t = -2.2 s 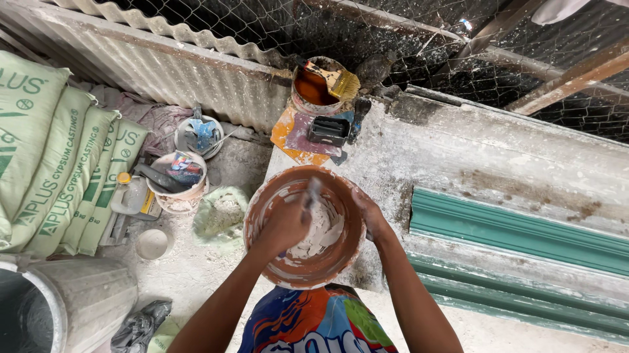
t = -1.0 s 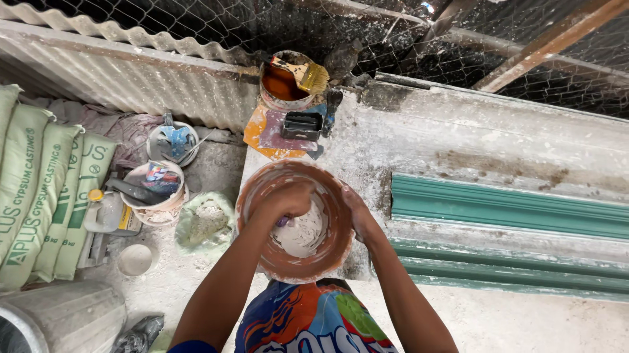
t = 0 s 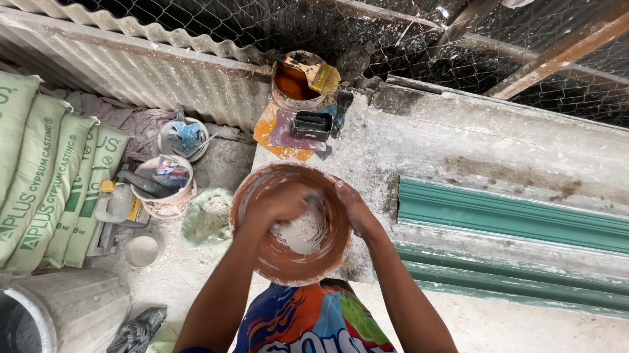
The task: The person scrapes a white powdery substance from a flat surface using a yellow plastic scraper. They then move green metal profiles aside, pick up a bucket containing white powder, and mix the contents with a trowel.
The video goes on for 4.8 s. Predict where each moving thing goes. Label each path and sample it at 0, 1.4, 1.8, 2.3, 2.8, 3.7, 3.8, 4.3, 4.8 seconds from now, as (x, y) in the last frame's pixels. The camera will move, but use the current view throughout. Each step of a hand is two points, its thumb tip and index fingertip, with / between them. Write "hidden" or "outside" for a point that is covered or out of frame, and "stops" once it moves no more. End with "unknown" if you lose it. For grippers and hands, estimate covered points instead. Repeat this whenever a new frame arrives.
brown plastic bucket: (291, 224) (305, 217) (307, 219) (300, 216) (302, 214) (300, 214) (300, 214) (310, 212) (304, 211)
purple-handled metal trowel: (299, 208) (292, 190) (319, 206) (319, 204) (307, 207) (323, 221) (311, 210) (303, 213) (326, 205)
left hand: (304, 210)/(309, 211) (293, 201)/(288, 179) (321, 209)/(323, 204) (318, 212)/(321, 189) (310, 212)/(314, 183) (328, 209)/(335, 187) (324, 204)/(328, 183) (311, 211)/(308, 191) (330, 206)/(330, 174)
right hand: (339, 182)/(325, 179) (347, 199)/(352, 180) (356, 182)/(342, 181) (352, 180)/(342, 176) (350, 175)/(337, 176) (359, 165)/(333, 169) (358, 165)/(332, 170) (359, 206)/(367, 191) (353, 183)/(344, 173)

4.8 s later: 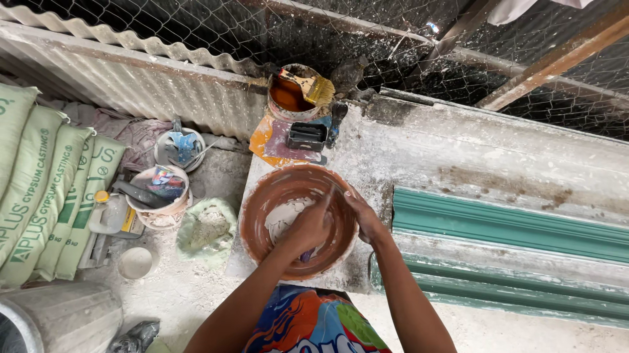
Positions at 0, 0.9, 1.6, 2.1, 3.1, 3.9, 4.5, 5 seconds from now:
brown plastic bucket: (299, 222) (295, 221) (296, 221) (314, 216) (303, 208) (309, 210) (320, 217) (330, 217)
purple-handled metal trowel: (320, 216) (306, 202) (318, 232) (295, 225) (307, 189) (325, 223) (335, 219) (325, 214)
left hand: (325, 216)/(325, 184) (314, 213)/(313, 182) (328, 228)/(341, 210) (303, 229)/(296, 215) (308, 206)/(312, 172) (325, 221)/(328, 219) (332, 217)/(350, 191) (328, 220)/(329, 206)
right hand: (347, 193)/(339, 184) (347, 185)/(336, 183) (361, 178)/(350, 180) (367, 208)/(373, 196) (350, 205)/(350, 179) (349, 184)/(343, 167) (359, 186)/(347, 168) (363, 183)/(348, 165)

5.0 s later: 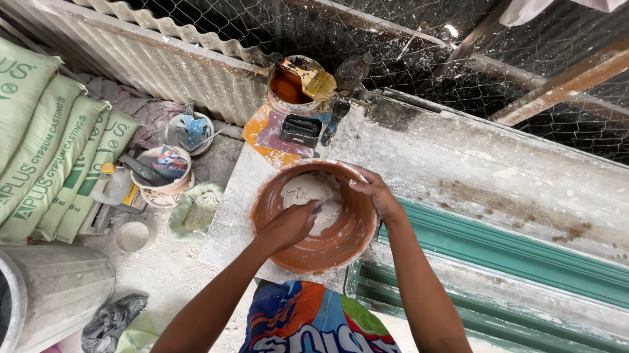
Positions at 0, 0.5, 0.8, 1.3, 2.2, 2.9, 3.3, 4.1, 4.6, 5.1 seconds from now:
brown plastic bucket: (314, 216) (302, 205) (292, 210) (294, 211) (294, 213) (290, 214) (290, 216) (290, 216) (292, 214) (287, 211)
purple-handled metal trowel: (312, 213) (309, 204) (314, 222) (316, 221) (308, 222) (307, 222) (295, 220) (289, 228) (292, 240) (281, 225)
left hand: (313, 219)/(318, 205) (308, 212)/(310, 201) (324, 215)/(322, 222) (314, 228)/(317, 221) (313, 227)/(310, 220) (310, 227)/(307, 227) (302, 226)/(299, 225) (293, 241)/(289, 225) (292, 249)/(298, 227) (286, 233)/(283, 229)
right hand: (352, 185)/(341, 165) (323, 170)/(316, 153) (302, 176)/(296, 160) (304, 179)/(294, 160) (303, 183)/(290, 163) (294, 185)/(280, 164) (296, 186)/(277, 166) (297, 187)/(280, 167) (299, 185)/(286, 163) (296, 181)/(288, 160)

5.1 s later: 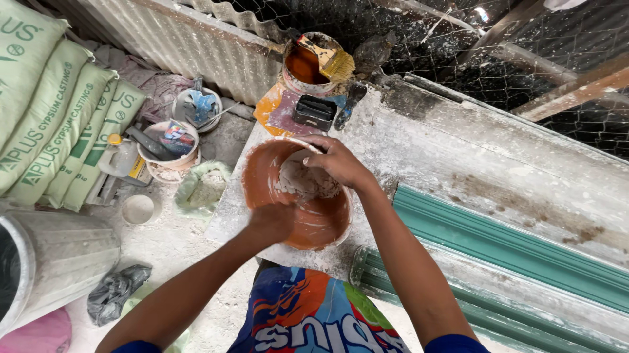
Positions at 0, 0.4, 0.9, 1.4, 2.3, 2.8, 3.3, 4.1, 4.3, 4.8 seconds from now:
purple-handled metal trowel: (288, 208) (268, 176) (264, 184) (272, 175) (305, 194) (306, 184) (302, 188) (286, 184) (286, 163) (284, 185)
left hand: (293, 216)/(290, 212) (259, 191)/(256, 187) (256, 192)/(254, 192) (265, 195)/(260, 183) (310, 206)/(308, 207) (307, 193)/(305, 194) (299, 195)/(298, 190) (288, 195)/(286, 194) (281, 180)/(279, 183) (281, 177)/(279, 175)
right hand: (307, 164)/(301, 142) (304, 163)/(298, 143) (303, 164)/(296, 142) (294, 160)/(288, 140) (304, 166)/(294, 145) (308, 160)/(301, 143) (308, 159)/(303, 142) (296, 159)/(289, 144) (300, 155)/(297, 141) (298, 160)/(292, 143)

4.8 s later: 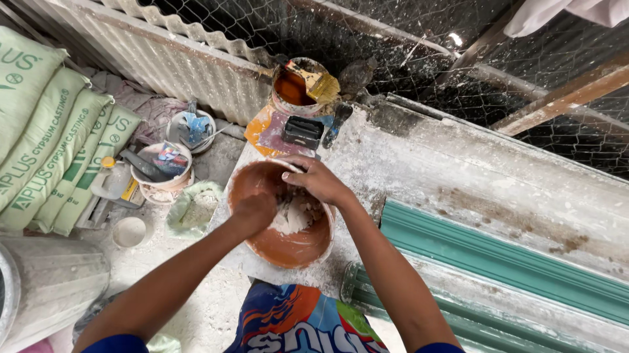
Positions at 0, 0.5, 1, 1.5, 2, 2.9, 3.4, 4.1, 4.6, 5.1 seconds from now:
brown plastic bucket: (281, 213) (284, 210) (298, 206) (288, 208) stops
purple-handled metal trowel: (275, 203) (269, 176) (274, 198) (317, 221) (285, 210) (275, 212) (293, 229) (286, 240) (297, 235) (263, 214)
left hand: (271, 195)/(270, 193) (265, 186)/(265, 183) (265, 207)/(269, 203) (317, 235)/(309, 230) (284, 228)/(285, 221) (279, 226)/(278, 225) (285, 233)/(279, 238) (286, 250)/(282, 249) (284, 242)/(277, 238) (256, 230)/(253, 230)
right hand: (286, 178)/(281, 162) (283, 173)/(277, 156) (318, 169)/(311, 154) (301, 179)/(291, 160) (294, 178)/(279, 160) (293, 174)/(282, 156) (297, 173)/(288, 153) (301, 174)/(288, 151) (303, 173)/(291, 151) (297, 175)/(286, 154)

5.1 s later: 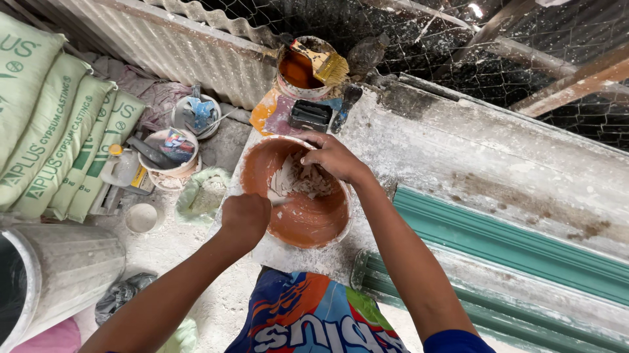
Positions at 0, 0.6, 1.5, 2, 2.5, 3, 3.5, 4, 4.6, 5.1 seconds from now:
brown plastic bucket: (295, 192) (298, 188) (312, 193) (317, 188) (334, 182) (338, 189) (319, 194) (320, 191) (317, 193) (314, 192)
purple-handled metal trowel: (271, 202) (285, 232) (339, 211) (331, 193) (336, 187) (352, 205) (338, 195) (331, 203) (329, 198) (352, 212)
left hand: (265, 218)/(261, 218) (279, 232)/(280, 223) (338, 221)/(335, 225) (331, 178)/(338, 183) (336, 189)/(340, 194) (352, 217)/(345, 213) (338, 178)/(339, 181) (338, 190)/(337, 191) (332, 178)/(337, 185) (353, 199)/(352, 205)
right hand: (305, 161)/(293, 140) (313, 158)/(303, 134) (338, 168)/(326, 143) (342, 160)/(332, 138) (370, 162)/(368, 137) (371, 155)/(367, 139) (356, 168)/(353, 151) (357, 165)/(353, 150) (349, 165)/(345, 150) (347, 164)/(343, 147)

